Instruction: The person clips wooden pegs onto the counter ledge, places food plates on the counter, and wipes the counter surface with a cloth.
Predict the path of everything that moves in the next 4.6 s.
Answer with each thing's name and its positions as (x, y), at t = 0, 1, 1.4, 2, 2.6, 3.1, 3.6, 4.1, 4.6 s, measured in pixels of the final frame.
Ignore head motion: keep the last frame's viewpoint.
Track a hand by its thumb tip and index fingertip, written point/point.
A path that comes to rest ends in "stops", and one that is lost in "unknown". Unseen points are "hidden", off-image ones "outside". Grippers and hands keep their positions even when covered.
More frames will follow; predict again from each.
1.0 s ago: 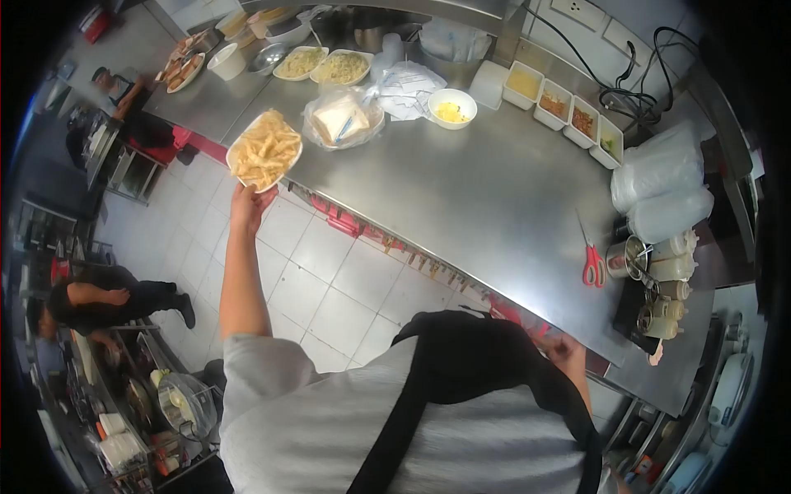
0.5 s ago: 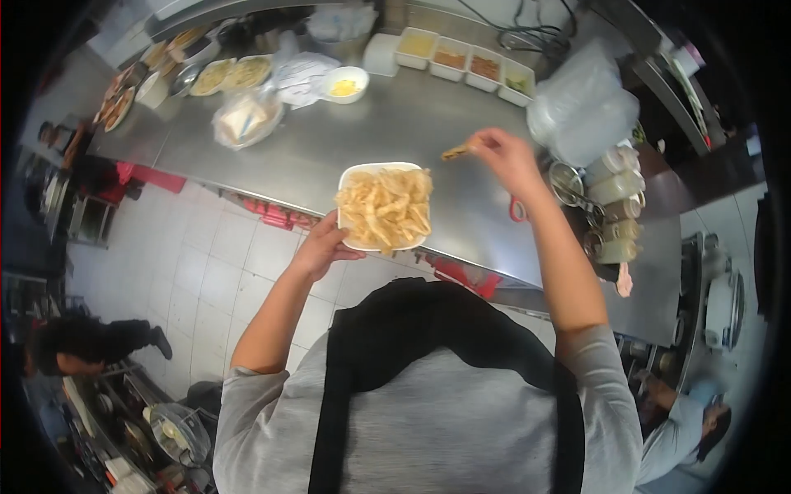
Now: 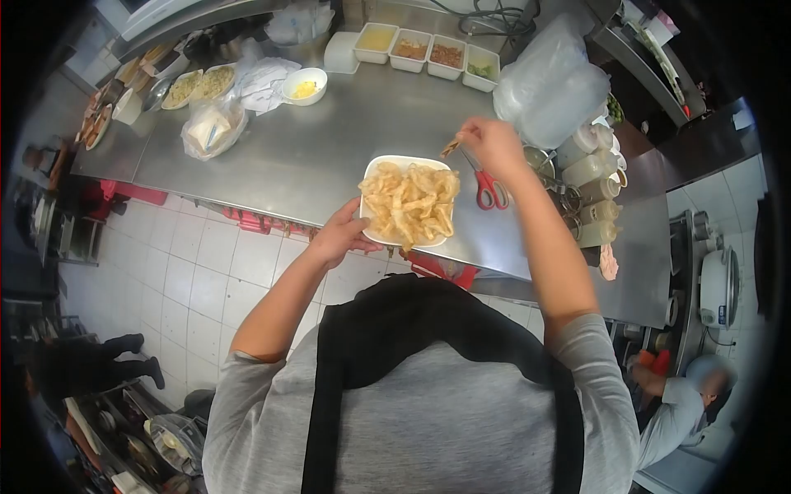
white square plate of fried strips: (408, 201) (402, 197) (396, 189) (417, 172) stops
wooden clothes peg: (451, 147) (422, 145) (411, 138) (459, 137) stops
red-handled scissors: (486, 184) (486, 184) (486, 184) (484, 176) (575, 262) (619, 149) stops
pink wiping cloth: (608, 262) (608, 262) (608, 262) (608, 262) (608, 262) (608, 262) (608, 262) (617, 258) (596, 274)
left hand: (368, 221)/(372, 199) (371, 221)/(373, 210) (368, 217)/(369, 206) (354, 181)/(356, 177) (385, 173)/(388, 161) (419, 202)/(401, 183) stops
right hand: (460, 138)/(466, 135) (440, 168)/(452, 153) (440, 185)/(440, 177) (480, 206)/(482, 188) (610, 282)/(604, 266) (638, 197)/(633, 194) (613, 136)/(613, 124) (602, 254)/(615, 237) (593, 275)/(596, 264)

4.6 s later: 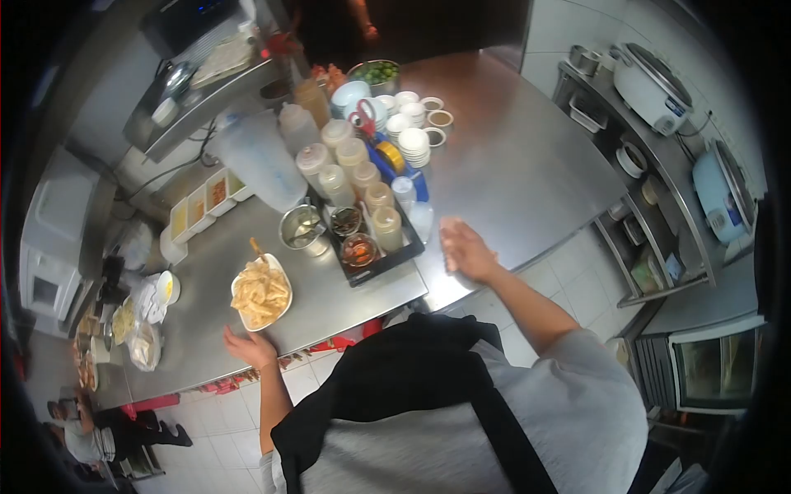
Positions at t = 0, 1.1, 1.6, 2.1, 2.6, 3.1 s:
right hand: (452, 248)/(448, 235) (457, 218)/(455, 211) (445, 235)/(446, 218) (465, 218)/(460, 210) (446, 236)/(447, 214) (439, 238)/(440, 234)

